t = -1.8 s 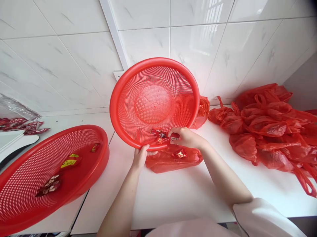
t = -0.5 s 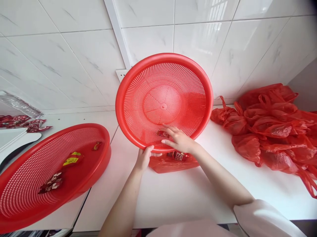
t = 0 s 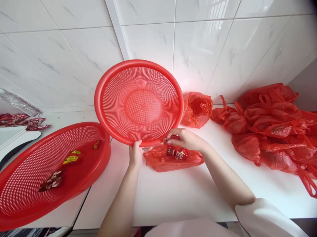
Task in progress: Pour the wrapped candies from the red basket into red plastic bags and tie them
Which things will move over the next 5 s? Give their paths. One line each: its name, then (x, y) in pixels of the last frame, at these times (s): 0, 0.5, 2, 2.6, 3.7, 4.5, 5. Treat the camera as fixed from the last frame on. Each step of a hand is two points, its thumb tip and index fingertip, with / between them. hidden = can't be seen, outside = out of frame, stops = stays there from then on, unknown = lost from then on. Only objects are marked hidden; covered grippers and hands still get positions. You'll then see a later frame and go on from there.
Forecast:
red plastic basket: (139, 103) (138, 100) outside (37, 181) (34, 153) stops
red plastic basket: (55, 172) (55, 172) (135, 122) (134, 122) (139, 118) stops
red plastic bag: (173, 159) (173, 159) (173, 159) (173, 159) (180, 158) (181, 157) (176, 156)
left hand: (143, 140)/(141, 134) (140, 139)/(137, 130) (147, 143)/(152, 135) (151, 144)/(156, 134) (175, 159)/(176, 163) (152, 152)/(143, 145) (146, 152)/(145, 153)
right hand: (170, 141)/(167, 142) (174, 140)/(166, 126) (113, 190)/(110, 173) (89, 176)/(91, 161) (194, 137)/(193, 138) (199, 141)/(198, 140) (194, 145)/(193, 134)

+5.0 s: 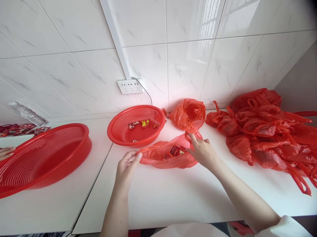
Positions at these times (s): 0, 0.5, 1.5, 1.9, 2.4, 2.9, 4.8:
red plastic bag: (168, 155) (160, 142) (160, 150) (168, 145) (168, 152) (169, 143) (294, 111)
left hand: (142, 153)/(142, 155) (130, 122)/(120, 103) (155, 123)/(165, 120) (166, 143)/(172, 148) (166, 144)/(169, 148) (152, 133)/(161, 131) (154, 136)/(154, 137)
right hand: (188, 147)/(187, 136) (207, 109)/(205, 111) (185, 130)/(187, 128) (170, 136)/(166, 130) (169, 131)/(166, 130) (189, 118)/(188, 131) (271, 102)/(278, 104)

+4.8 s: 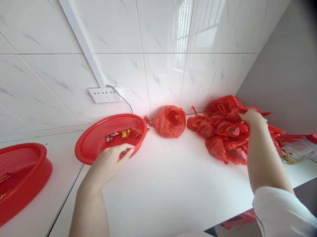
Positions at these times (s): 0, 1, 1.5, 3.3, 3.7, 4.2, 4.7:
red plastic bag: (250, 116) (243, 115) stops
red plastic bag: hidden (163, 130) (155, 138) (147, 187) (146, 190) (147, 182) (142, 181)
bundle of red plastic bags: (169, 122) (162, 134) (166, 146) (166, 146) (166, 146) (166, 146) (175, 132)
left hand: (133, 152)/(134, 152) (142, 151)/(146, 149) (154, 150)/(155, 150) (138, 196)/(141, 185) (146, 193)/(143, 190) (135, 192)/(133, 185) (105, 157)/(113, 160)
right hand: (235, 108)/(239, 110) (184, 113)/(179, 112) (197, 121)/(194, 126) unknown

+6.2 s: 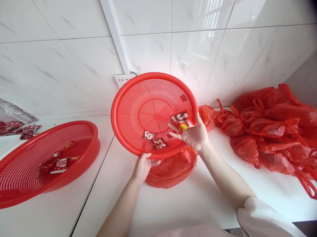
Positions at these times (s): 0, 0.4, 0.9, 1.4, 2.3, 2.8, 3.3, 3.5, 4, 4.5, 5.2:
red plastic basket: (155, 115) (142, 114) (142, 114) (141, 114) (134, 111) (150, 114) (151, 114) (164, 116) (145, 112) (161, 114) (151, 112)
red LOVE candy packet: (181, 122) (174, 127) (174, 130) (179, 124) (157, 170) stops
dark red wrapped candy: (158, 142) (158, 142) (158, 142) (158, 142) (158, 142) (158, 142) (158, 142) (158, 143) (166, 154) hidden hidden
dark red wrapped candy: (160, 145) (160, 145) (160, 145) (160, 145) (160, 145) (163, 151) (166, 158) hidden hidden hidden hidden
red and gold wrapped candy: (162, 131) (162, 131) (162, 131) (162, 131) (162, 131) (162, 131) (162, 131) (162, 131) (162, 131) (170, 137) hidden
left hand: (153, 153)/(154, 148) (146, 151)/(146, 147) (145, 150)/(146, 147) (145, 150)/(146, 146) (142, 149)/(144, 145) (150, 151)/(152, 146) (151, 151)/(153, 147) (156, 154)/(158, 148) (147, 149)/(147, 142) (153, 153)/(154, 146) (150, 151)/(151, 144)
right hand: (194, 112)/(177, 115) (178, 121)/(172, 125) (178, 124)/(173, 128) (175, 130)/(174, 125) (164, 146)/(163, 146) (163, 155)/(157, 151) (162, 150)/(158, 144) (160, 162)/(155, 143) (165, 151)/(162, 151) (164, 148)/(164, 136) (165, 148)/(160, 147)

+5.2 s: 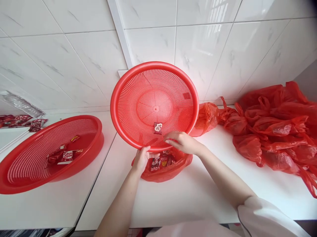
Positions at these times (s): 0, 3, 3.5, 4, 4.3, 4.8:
red plastic basket: (52, 153) hidden (132, 119) stops
red plastic basket: (155, 107) (30, 196) (28, 196) (45, 167) stops
right hand: (167, 142)/(162, 142) (117, 190)/(116, 171) (85, 189)/(88, 169) (138, 146)/(140, 147) (161, 148)/(157, 139) (172, 146)/(167, 141)

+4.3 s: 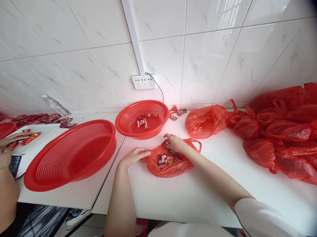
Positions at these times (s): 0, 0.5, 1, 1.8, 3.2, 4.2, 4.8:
red plastic bag: (170, 160) (174, 157) (181, 149) (190, 158) (173, 149) (183, 138) (183, 148)
left hand: (150, 153)/(150, 157) (148, 153)/(148, 156) (136, 137)/(137, 137) (198, 152)/(196, 151) (169, 133)/(176, 132) (158, 132)/(151, 137) (162, 133)/(161, 134)
right hand: (168, 147)/(164, 138) (178, 145)/(174, 139) (201, 123)/(198, 118) (189, 145)/(184, 140) (183, 127)/(179, 116) (233, 98)/(219, 104) (185, 135)/(189, 129)

